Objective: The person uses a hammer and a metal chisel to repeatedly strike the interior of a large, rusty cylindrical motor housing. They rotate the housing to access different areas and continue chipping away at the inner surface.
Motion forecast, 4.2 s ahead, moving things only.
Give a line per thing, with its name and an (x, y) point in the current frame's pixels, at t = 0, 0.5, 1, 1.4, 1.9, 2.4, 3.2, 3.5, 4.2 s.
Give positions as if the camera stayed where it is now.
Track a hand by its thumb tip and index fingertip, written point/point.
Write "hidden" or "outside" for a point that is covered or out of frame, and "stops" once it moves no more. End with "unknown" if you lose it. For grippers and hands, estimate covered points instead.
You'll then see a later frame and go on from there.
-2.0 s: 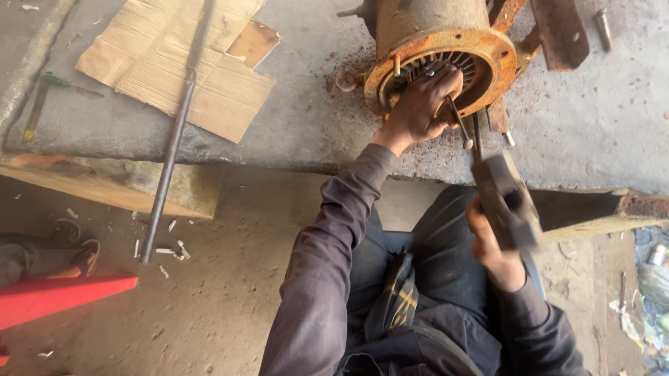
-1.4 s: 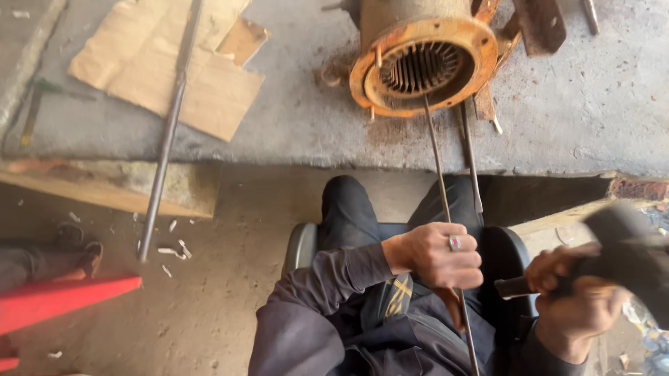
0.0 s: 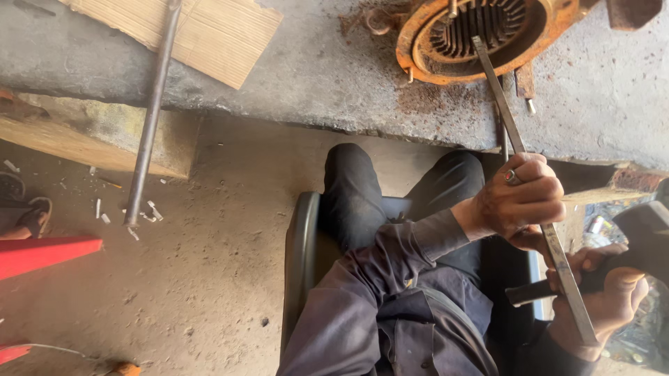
small sledge hammer with black handle: (617, 266) (665, 269) (589, 175) (437, 204) (411, 210) (411, 192) (424, 178) (423, 168) (425, 151)
long flat metal chisel: (531, 183) (436, 142) (403, 100) (422, 95) (418, 86) (422, 81) (432, 57) (424, 58) (437, 59)
left hand: (560, 263)/(546, 216) (422, 168)/(455, 160) (385, 125)/(424, 108) (393, 166)/(410, 142) (376, 154)/(395, 138) (388, 141)/(402, 127) (411, 121)/(417, 113) (420, 114)/(424, 108) (439, 90)/(440, 87)
right hand: (641, 277)/(590, 278) outside/(633, 289) (584, 200)/(582, 164) (469, 244)/(486, 181) (438, 268)/(464, 173) (433, 251)/(478, 157) (456, 237)/(497, 139) (448, 220)/(513, 147) (450, 215)/(476, 81)

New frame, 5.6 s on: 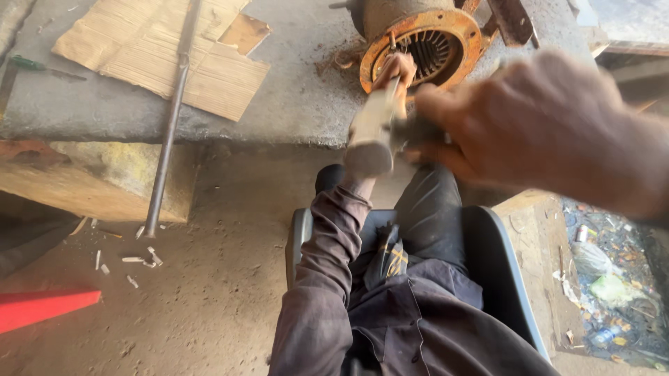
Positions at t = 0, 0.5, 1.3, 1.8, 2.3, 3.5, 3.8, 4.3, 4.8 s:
small sledge hammer with black handle: (402, 134) (411, 135) (540, 257) (512, 298) (493, 298) (527, 273) (555, 240) outside outside
long flat metal chisel: hidden hidden (427, 155) (412, 153) (399, 124) (366, 53) (417, 2) outside (410, 19)
right hand: (429, 166)/(438, 100) (436, 167)/(444, 111) (531, 272)/(530, 252) (512, 301)/(508, 313) (490, 301)/(494, 319) (528, 278)/(525, 287) (554, 252)/(549, 253) outside/(466, 13) (444, 25)/outside

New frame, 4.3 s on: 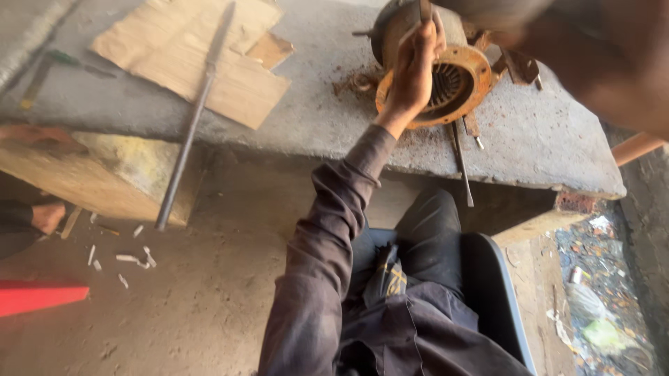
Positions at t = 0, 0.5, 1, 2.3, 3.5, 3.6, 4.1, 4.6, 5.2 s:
small sledge hammer with black handle: (523, 16) (495, 21) (509, 66) hidden (581, 156) (585, 164) (491, 321) (443, 309) (435, 308)
long flat metal chisel: (426, 26) (428, 52) (430, 69) (490, 93) (479, 100) (486, 105) (461, 182) (443, 195) (389, 178)
left hand: (422, 32)/(432, 50) (422, 48)/(430, 66) (432, 69)/(452, 66) (497, 89)/(482, 99) (482, 102)/(473, 100) (485, 106)/(478, 99) (483, 228)/(474, 207) (464, 238)/(463, 230) (404, 230)/(397, 223)
right hand: (463, 33)/(483, 50) (465, 57)/(462, 27) (474, 91)/(471, 65) (508, 127)/(516, 105) (518, 167)/(540, 154) (519, 173)/(542, 161) (467, 305)/(479, 309) (427, 303)/(438, 311) (417, 300)/(418, 301)

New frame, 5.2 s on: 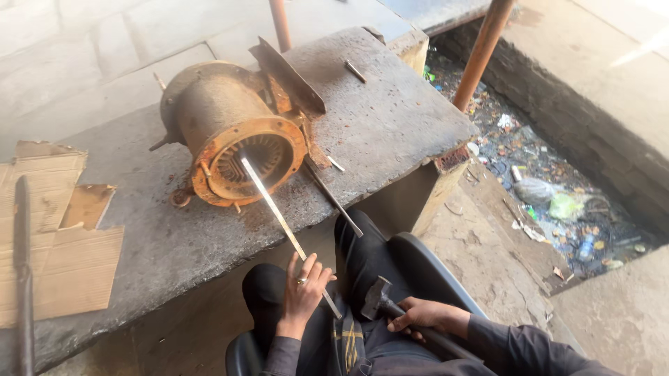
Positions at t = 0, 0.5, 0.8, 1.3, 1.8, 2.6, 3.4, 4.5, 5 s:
long flat metal chisel: (292, 237) (292, 234) (296, 230) (299, 228) (298, 249) (344, 290) (329, 274) (201, 339) (161, 240)
left hand: (336, 275)/(326, 273) (335, 273)/(326, 273) (334, 273)/(330, 269) (336, 273)/(328, 273) (353, 282)/(341, 258) (397, 346)/(378, 328) (380, 312)/(365, 314) outside (172, 238)/(202, 232)
right hand: (390, 328)/(393, 325) (392, 328)/(396, 325) (397, 328)/(401, 322) (397, 328)/(401, 327) (395, 330)/(398, 328) (396, 332)/(401, 330) (397, 344)/(400, 341) (394, 340)/(398, 337) (392, 339)/(396, 337)

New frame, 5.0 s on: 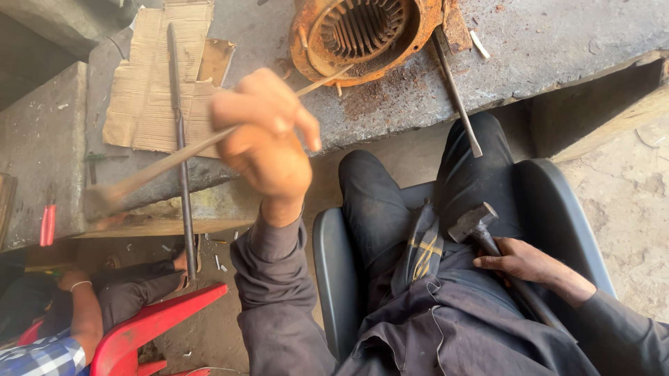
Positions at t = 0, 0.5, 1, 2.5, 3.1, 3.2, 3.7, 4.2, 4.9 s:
long flat metal chisel: (235, 129) (351, 119) (329, 84) (327, 95) (334, 109) (337, 101) (329, 101) (331, 102) (342, 104)
left hand: (242, 131)/(281, 124) (380, 107)/(365, 117) (348, 77)/(361, 85) (341, 101)/(353, 92) (345, 119)/(355, 107) (350, 114)/(358, 103) (339, 111)/(349, 97) (340, 112)/(353, 100) (350, 108)/(363, 100)

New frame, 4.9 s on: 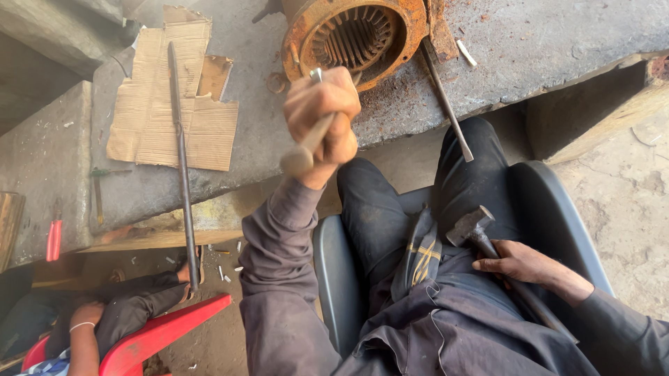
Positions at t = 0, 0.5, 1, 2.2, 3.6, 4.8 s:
small sledge hammer with black handle: (497, 261) (497, 260) (497, 261) (555, 125) (483, 37) (483, 37)
long flat metal chisel: (330, 115) (327, 119) (297, 131) (318, 225) (338, 223) (350, 229)
long screwdriver with green handle: (441, 92) (441, 92) (441, 92) (441, 92) (428, 110) (444, 172)
left hand: (337, 119)/(352, 110) (326, 126)/(346, 112) (296, 132)/(323, 123) (314, 229)/(335, 230) (344, 222)/(358, 226) (354, 229)/(369, 206)
right hand: (474, 265)/(481, 265) (474, 265)/(481, 264) (475, 264)/(482, 264) (552, 111)/(567, 109) (481, 166)/(482, 189) (551, 228)/(546, 245)

